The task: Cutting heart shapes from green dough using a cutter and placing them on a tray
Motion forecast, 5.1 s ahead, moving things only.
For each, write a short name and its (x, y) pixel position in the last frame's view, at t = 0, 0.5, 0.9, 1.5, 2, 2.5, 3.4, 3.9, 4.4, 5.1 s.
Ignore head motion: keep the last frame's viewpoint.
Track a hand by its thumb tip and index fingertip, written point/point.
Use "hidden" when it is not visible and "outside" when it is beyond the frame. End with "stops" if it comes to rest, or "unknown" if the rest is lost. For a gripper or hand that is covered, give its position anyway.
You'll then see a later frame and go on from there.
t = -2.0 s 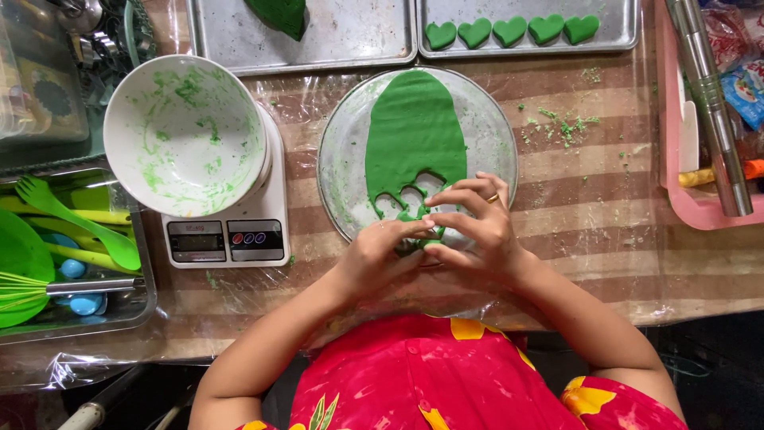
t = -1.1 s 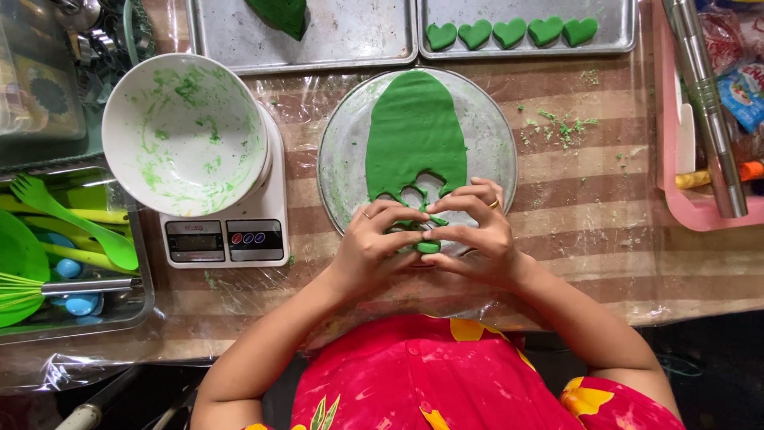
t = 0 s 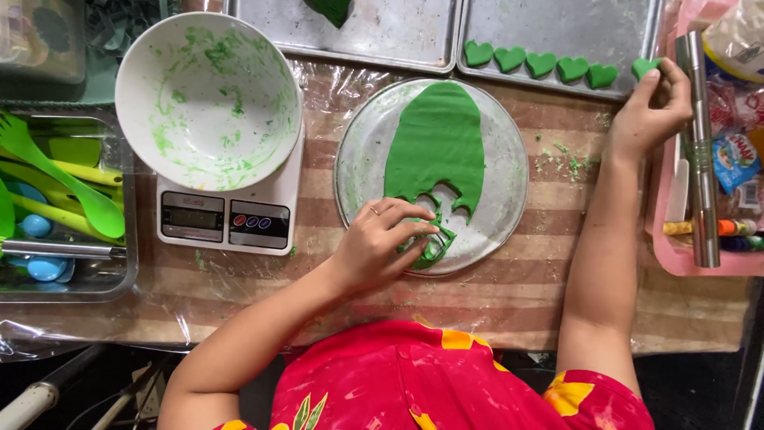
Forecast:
green dough heart: (646, 68) (639, 75) (639, 74) (634, 75) stops
right hand: (657, 72)/(660, 58) (653, 90)/(664, 64) (658, 96)/(671, 67) (641, 103)/(674, 50) (596, 83)/(613, 57) (515, 64)/(527, 33) (498, 62)/(502, 22) (504, 61)/(502, 32) stops

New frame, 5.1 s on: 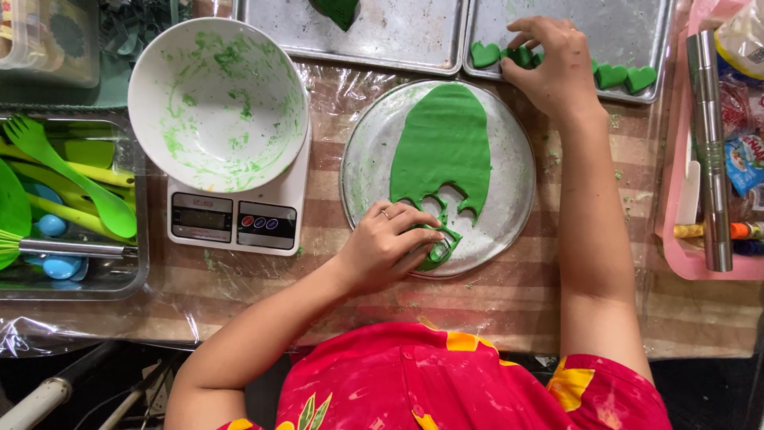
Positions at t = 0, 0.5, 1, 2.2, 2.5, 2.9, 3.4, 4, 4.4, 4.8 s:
right hand: (508, 61)/(508, 30) (536, 65)/(540, 41) (522, 66)/(535, 30) (541, 69)/(550, 38) (542, 68)/(550, 37) (543, 69)/(548, 38) (584, 64)/(594, 32) (576, 70)/(581, 41) (571, 72)/(578, 43) (619, 77)/(633, 45)

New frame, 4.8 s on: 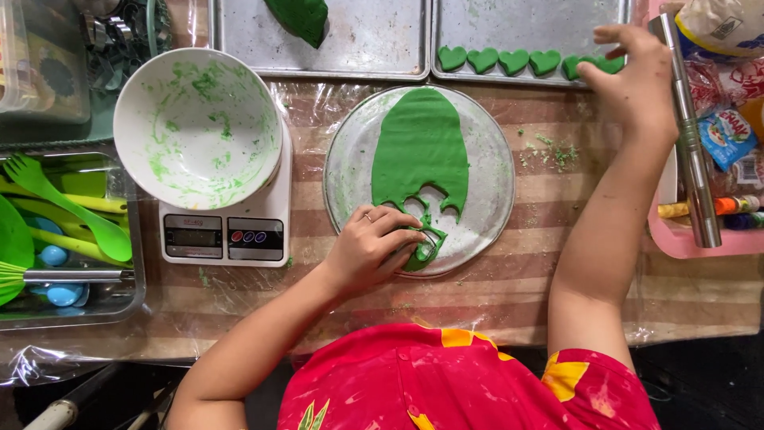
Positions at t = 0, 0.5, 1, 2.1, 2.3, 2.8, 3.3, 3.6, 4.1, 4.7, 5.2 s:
right hand: (582, 65)/(591, 34) (567, 64)/(574, 40) (565, 64)/(571, 40) (565, 64)/(567, 43) (575, 63)/(590, 31) (589, 71)/(608, 44) (596, 64)/(600, 38) (595, 65)/(601, 37) (601, 62)/(605, 44) (599, 62)/(605, 38) (625, 63)/(614, 47)

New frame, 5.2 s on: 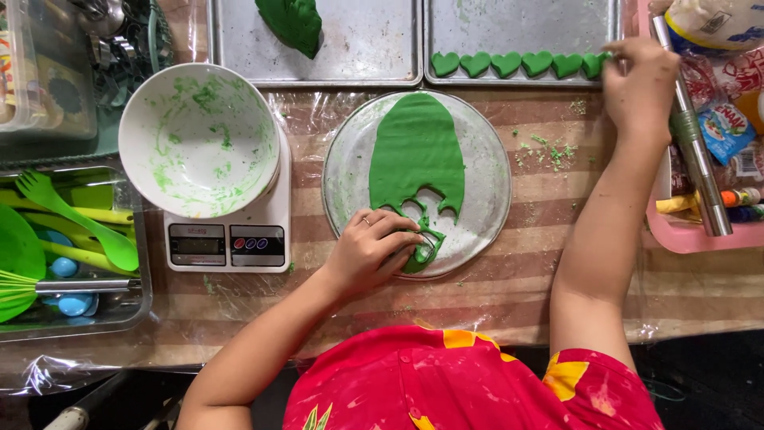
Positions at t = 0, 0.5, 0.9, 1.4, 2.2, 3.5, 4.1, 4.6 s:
small metal heart cutter: (421, 245) (425, 245) (424, 248) (385, 210) (400, 214) (378, 181) (383, 185) (377, 194)
left hand: (414, 244)/(419, 240) (414, 244)/(419, 241) (414, 245)/(419, 241) (382, 215)/(390, 210) (394, 227)/(396, 207) (350, 195)/(367, 182) (354, 198)/(371, 182) (379, 211)/(371, 180)
right hand: (615, 63)/(604, 48) (559, 46)/(572, 13) (459, 88)/(471, 47) (408, 242)/(402, 196) (401, 257)/(407, 226) (379, 168)/(373, 154) (386, 196)/(386, 166) (380, 211)/(382, 185)

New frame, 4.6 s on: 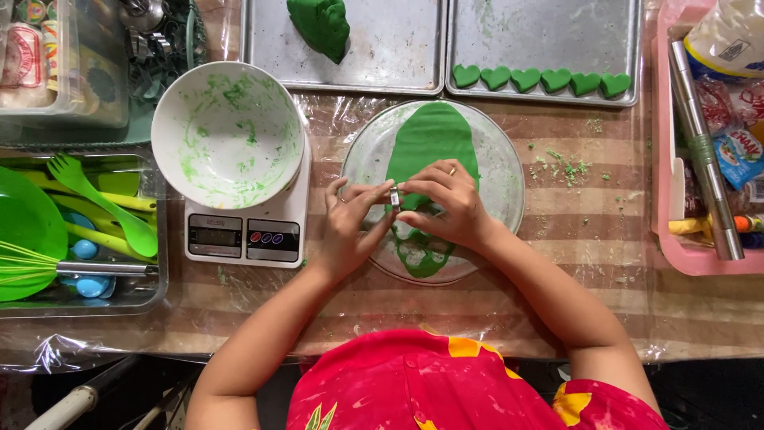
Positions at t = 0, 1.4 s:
left hand: (397, 214)/(392, 183) (377, 194)/(381, 187)
right hand: (399, 213)/(401, 188) (412, 204)/(406, 188)

